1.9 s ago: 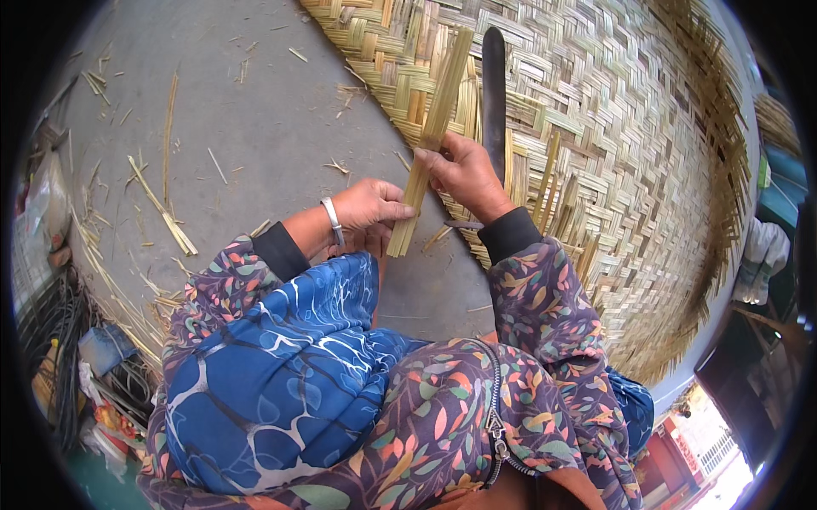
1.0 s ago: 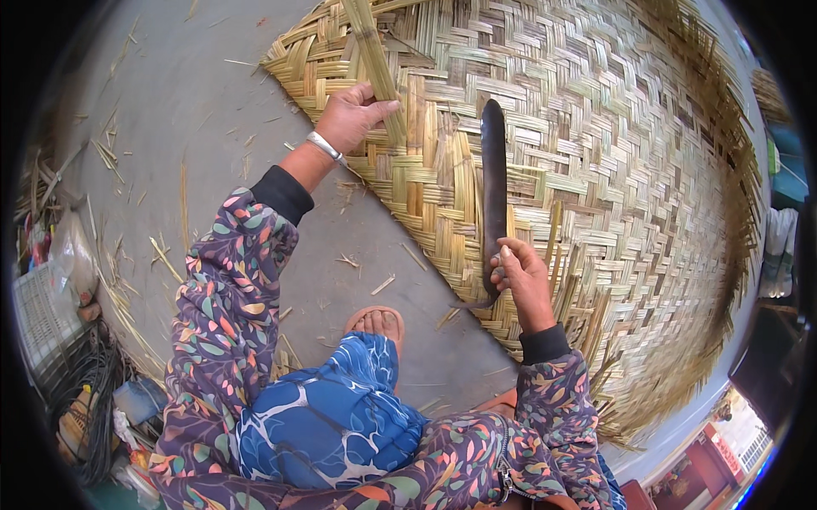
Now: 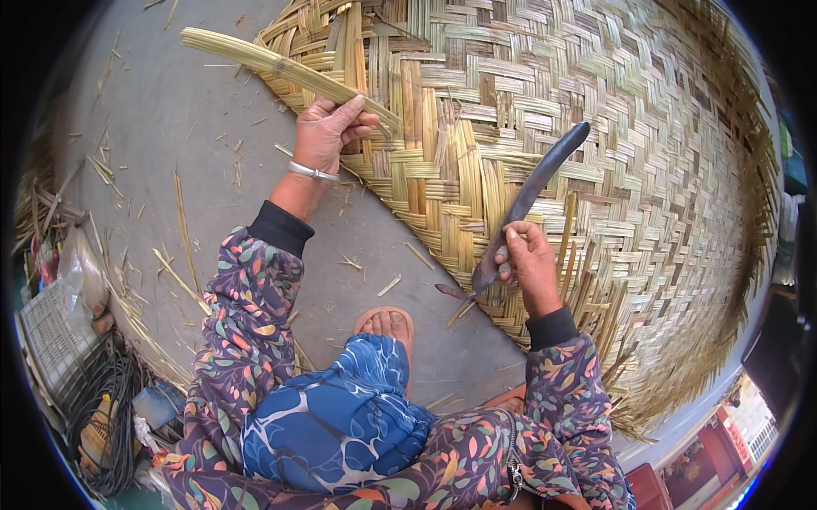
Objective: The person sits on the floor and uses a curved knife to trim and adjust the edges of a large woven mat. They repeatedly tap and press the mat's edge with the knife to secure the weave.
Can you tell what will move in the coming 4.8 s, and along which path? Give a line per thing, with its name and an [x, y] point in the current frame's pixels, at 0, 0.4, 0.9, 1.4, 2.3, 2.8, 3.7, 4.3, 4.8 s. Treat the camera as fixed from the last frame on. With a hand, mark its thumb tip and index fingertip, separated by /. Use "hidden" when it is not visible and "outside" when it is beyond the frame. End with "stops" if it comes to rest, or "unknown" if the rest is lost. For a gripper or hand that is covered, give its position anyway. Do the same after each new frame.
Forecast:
curved dark metal knife: [522, 205] [520, 204] [520, 206] [490, 212] stops
flat yellow-green bamboo strip: [294, 73] [288, 75] [295, 64] [432, 50] [456, 70] [488, 54] [428, 58] [410, 57] [394, 61]
left hand: [357, 99]/[360, 97] [356, 102]/[357, 103] [364, 101]/[367, 99] [417, 143]/[426, 138] [414, 169]/[417, 176] [384, 146]/[389, 137] [381, 153]/[389, 141] [385, 149]/[384, 140] [386, 147]/[386, 139]
right hand: [510, 230]/[506, 231] [510, 227]/[507, 228] [510, 226]/[505, 226] [414, 112]/[415, 96] [414, 148]/[413, 149] [422, 109]/[426, 112] [399, 108]/[402, 107] [390, 108]/[397, 102] [386, 106]/[396, 103]

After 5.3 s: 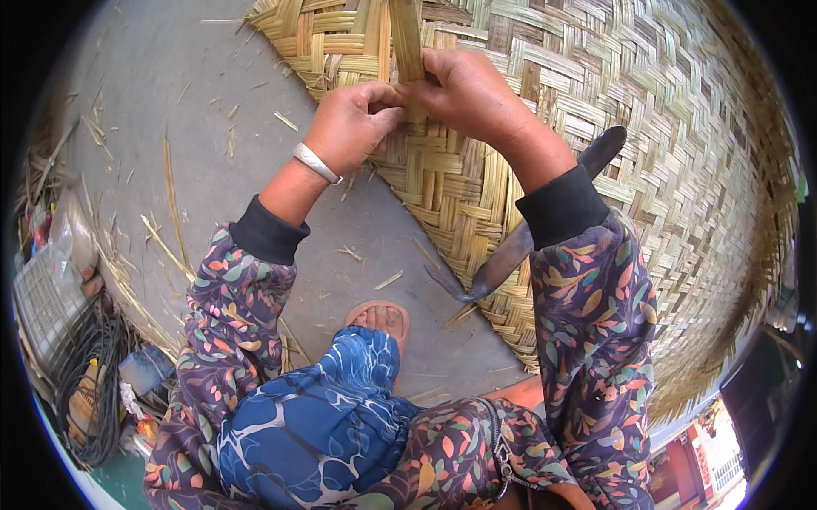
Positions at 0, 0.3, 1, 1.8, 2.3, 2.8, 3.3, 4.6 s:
flat yellow-green bamboo strip: [406, 32] [392, 35] [408, 47] [404, 42] [388, 42] [407, 46] [423, 44] [425, 56]
left hand: [402, 111]/[402, 106] [404, 110]/[404, 109] [409, 112]/[410, 105] [398, 134]/[405, 123] [400, 132]/[403, 123] [373, 83]/[368, 81] [435, 42]/[440, 43] [413, 82]/[413, 75]
right hand: [396, 89]/[418, 83] [390, 91]/[410, 86] [407, 94]/[406, 87] [403, 83]/[415, 73] [403, 94]/[405, 83] [401, 83]/[415, 75] [410, 89]/[417, 89] [427, 63]/[430, 59]

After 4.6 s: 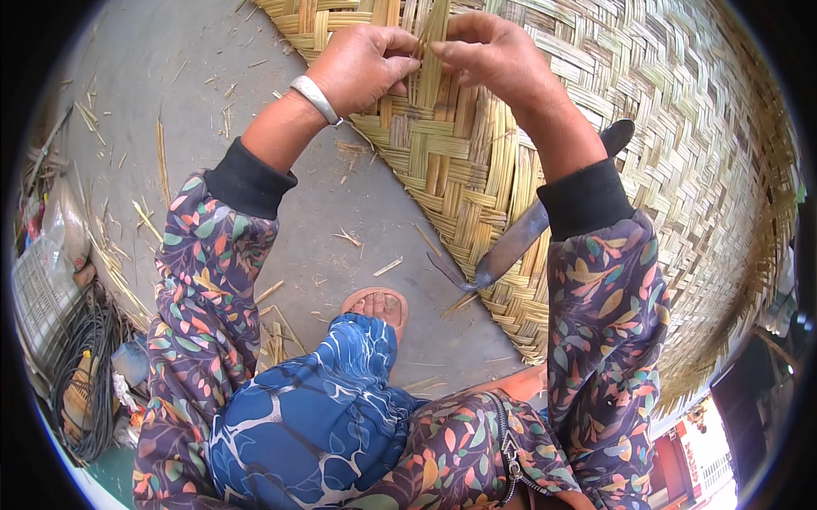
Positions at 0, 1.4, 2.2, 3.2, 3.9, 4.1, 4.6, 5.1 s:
curved dark metal knife: [532, 222] [532, 222] [556, 213] [570, 217] [521, 142] [510, 62] [488, 35] [491, 13]
flat yellow-green bamboo strip: [434, 38] [432, 42] [429, 16] outside outside outside [426, 22] [429, 10]
left hand: [421, 63]/[421, 56] [424, 74]/[419, 71] [417, 17]/outside outside outside outside outside [533, 103]/[520, 98]
right hand: [437, 45]/[440, 41] [421, 36]/[429, 44] [535, 197]/[556, 188] [553, 234]/[565, 207] [524, 213]/[531, 143] [527, 139]/[516, 77] [492, 77]/[496, 41] [477, 70]/[478, 39]

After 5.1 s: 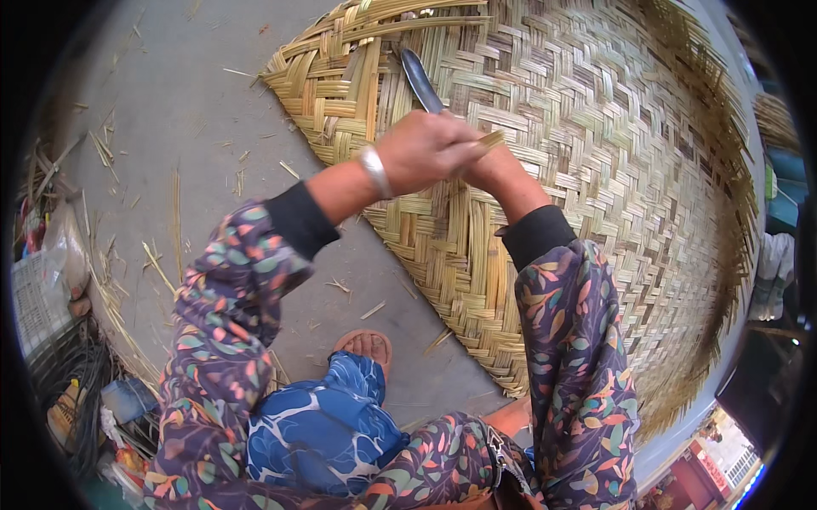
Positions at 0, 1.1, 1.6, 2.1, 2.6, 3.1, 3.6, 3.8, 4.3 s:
curved dark metal knife: [431, 102] [438, 183] [464, 160] [421, 169] [419, 168] [416, 170] [421, 173] [427, 168] [438, 180]
flat yellow-green bamboo strip: [392, 99] [388, 111] [394, 114] [390, 117] [391, 135] [392, 136] [388, 143] stops
left hand: [466, 163]/[459, 162] [396, 92]/[387, 102] [398, 87]/[389, 103] [401, 90]/[392, 105] [403, 107]/[387, 114] [400, 106]/[390, 113] [406, 116]/[385, 120] [404, 122]/[380, 122] [403, 125]/[371, 127]
right hand: [429, 144]/[430, 118] [429, 191]/[430, 177] [434, 154]/[437, 171] [406, 174]/[416, 147] [401, 169]/[412, 142] [401, 164]/[410, 136] [410, 183]/[417, 142] [423, 183]/[417, 151] [452, 220]/[444, 185]

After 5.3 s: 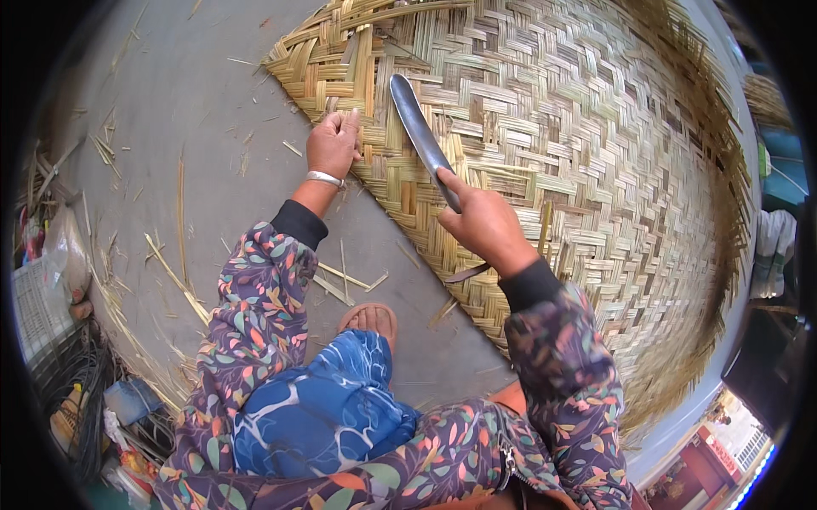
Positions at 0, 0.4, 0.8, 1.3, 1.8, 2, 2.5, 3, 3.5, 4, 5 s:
curved dark metal knife: [440, 171] [468, 200] [579, 286] [566, 345] [561, 314] [559, 283] [542, 280] [589, 294] [550, 346] [555, 319] [538, 303]
left hand: [358, 111]/[355, 133] [365, 112]/[354, 128] [356, 113]/[346, 128] [489, 163]/[469, 164] [505, 208]/[507, 196] [509, 210]/[503, 199] [514, 276]/[499, 277] [484, 265]/[474, 255] [523, 266]/[516, 265] [515, 261]/[510, 264] [518, 242]/[510, 249]
right hand: [453, 207]/[447, 163] [478, 257]/[480, 204] [582, 358]/[598, 305] [564, 392]/[578, 361] [582, 337]/[573, 317] [575, 310]/[569, 286] [563, 305]/[552, 279] [592, 330]/[583, 299] [566, 385]/[552, 353] [567, 354]/[556, 326] [537, 329]/[536, 302]

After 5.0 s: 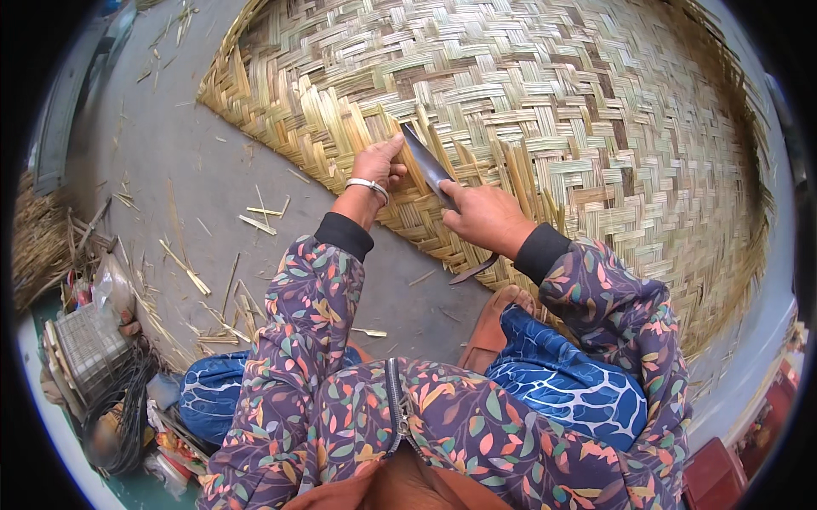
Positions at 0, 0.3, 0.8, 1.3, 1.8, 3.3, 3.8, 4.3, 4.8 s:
curved dark metal knife: [443, 185] [441, 183] [443, 184] [446, 185] [450, 183] [477, 204] [459, 230] [478, 207] [474, 210]
left hand: [400, 134]/[401, 146] [404, 144]/[400, 151] [408, 157]/[407, 163] [410, 146]/[402, 160] [410, 155]/[388, 159] [442, 163]/[438, 160] [432, 164]/[419, 169] [423, 167]/[421, 166] [420, 154]/[424, 161]
right hand: [452, 215]/[447, 188] [453, 214]/[447, 186] [455, 222]/[450, 190] [466, 227]/[453, 192] [471, 227]/[458, 192] [530, 271]/[496, 225] [521, 292]/[481, 246] [506, 247]/[490, 222] [494, 251]/[488, 220]

